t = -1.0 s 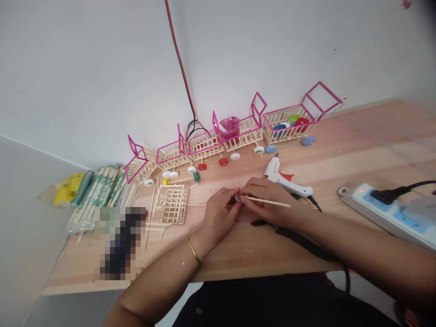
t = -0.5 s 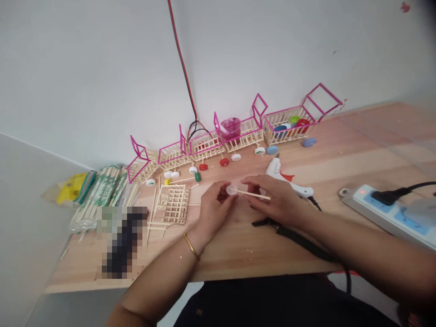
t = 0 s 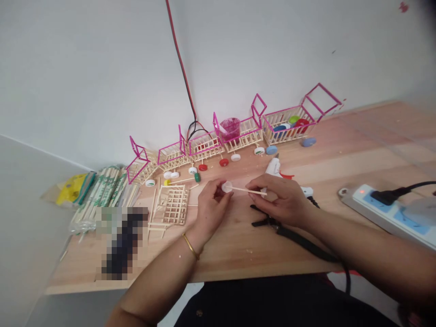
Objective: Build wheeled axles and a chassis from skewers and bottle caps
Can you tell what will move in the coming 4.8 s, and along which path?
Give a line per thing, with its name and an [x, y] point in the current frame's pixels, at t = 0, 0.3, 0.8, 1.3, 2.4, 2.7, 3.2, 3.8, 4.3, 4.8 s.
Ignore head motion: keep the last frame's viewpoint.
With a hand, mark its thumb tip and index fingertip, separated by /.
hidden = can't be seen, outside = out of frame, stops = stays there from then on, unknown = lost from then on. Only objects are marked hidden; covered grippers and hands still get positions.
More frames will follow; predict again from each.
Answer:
wooden skewer axle with white cap wheel: [243, 190] [240, 184] [237, 181] [228, 190] [212, 182] [213, 181] [221, 182] [217, 176] stops
left hand: [230, 192]/[226, 181] [227, 190]/[224, 180] [228, 190]/[216, 172] [236, 196]/[239, 191] [227, 188]/[227, 189] [227, 187]/[225, 189] [234, 193]/[235, 196] [222, 189]/[226, 187] [224, 189]/[228, 191] [225, 190]/[228, 193]
right hand: [254, 195]/[249, 192] [256, 186]/[254, 185] [254, 184]/[254, 186] [248, 196]/[244, 197] [248, 193]/[246, 196] [248, 192]/[247, 196] [245, 197]/[254, 203] [258, 160]/[255, 162] [292, 124]/[286, 121] [282, 123]/[283, 123]

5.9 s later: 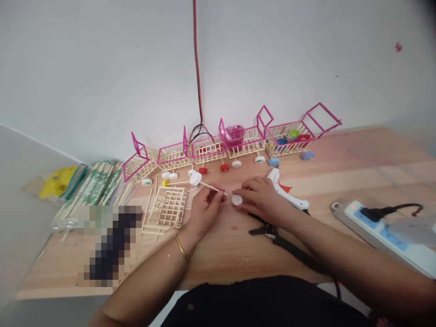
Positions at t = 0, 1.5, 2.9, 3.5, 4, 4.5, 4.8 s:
wooden skewer axle with white cap wheel: [207, 185] [213, 185] [215, 188] [217, 188] [221, 190] stops
white hot glue gun: [281, 189] [309, 168] [266, 203] [265, 202] [266, 203] [270, 199] [275, 188]
left hand: [223, 192]/[223, 191] [225, 196]/[227, 193] [230, 194]/[230, 195] [231, 195]/[233, 196] stops
right hand: [239, 206]/[234, 195] [302, 186]/[290, 182] [260, 210]/[270, 214] [259, 211]/[270, 214] [260, 211]/[272, 215] [263, 207]/[276, 212] [267, 194]/[271, 203]

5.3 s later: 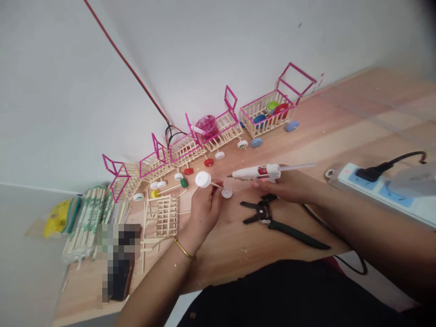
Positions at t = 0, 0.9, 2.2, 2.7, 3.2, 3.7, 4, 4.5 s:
wooden skewer axle with white cap wheel: [211, 183] [216, 184] [219, 183] stops
white hot glue gun: [257, 173] [260, 170] [259, 171] [258, 172] [258, 172] [261, 179] [259, 181] [258, 182]
left hand: [220, 189]/[223, 185] [224, 191]/[226, 188] [226, 191]/[228, 189] stops
right hand: [251, 183]/[243, 179] [252, 183]/[266, 180] [251, 183]/[264, 181] [251, 183]/[264, 181] [252, 184]/[264, 182] [253, 185]/[258, 182] [254, 188]/[256, 183] [254, 189]/[257, 185]

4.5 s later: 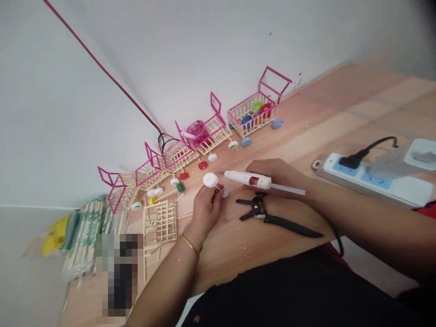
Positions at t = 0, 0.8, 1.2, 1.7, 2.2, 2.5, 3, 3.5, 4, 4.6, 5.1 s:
white hot glue gun: [249, 179] [246, 180] [246, 182] [252, 181] [262, 187] [259, 185] [253, 168] [250, 174] stops
right hand: [246, 187]/[249, 182] [245, 187]/[249, 183] [246, 191]/[247, 179] [267, 189]/[254, 181] [279, 193]/[260, 184] [275, 192]/[256, 181] [260, 176]/[253, 162] [257, 182]/[250, 167] [257, 184]/[249, 169] stops

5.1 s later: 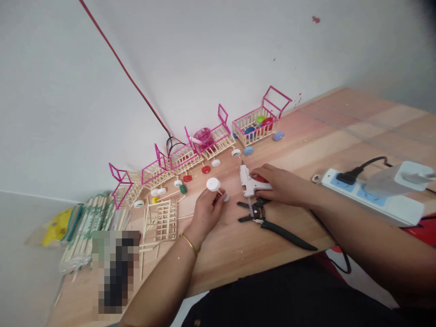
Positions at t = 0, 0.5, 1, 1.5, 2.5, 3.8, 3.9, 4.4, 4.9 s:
white hot glue gun: [249, 182] [250, 182] [249, 182] [250, 182] [250, 183] [277, 187] stops
right hand: [256, 193]/[250, 176] [256, 193]/[251, 176] [256, 193]/[250, 175] [257, 194]/[250, 175] [257, 193]/[249, 175] [220, 192]/[221, 192] stops

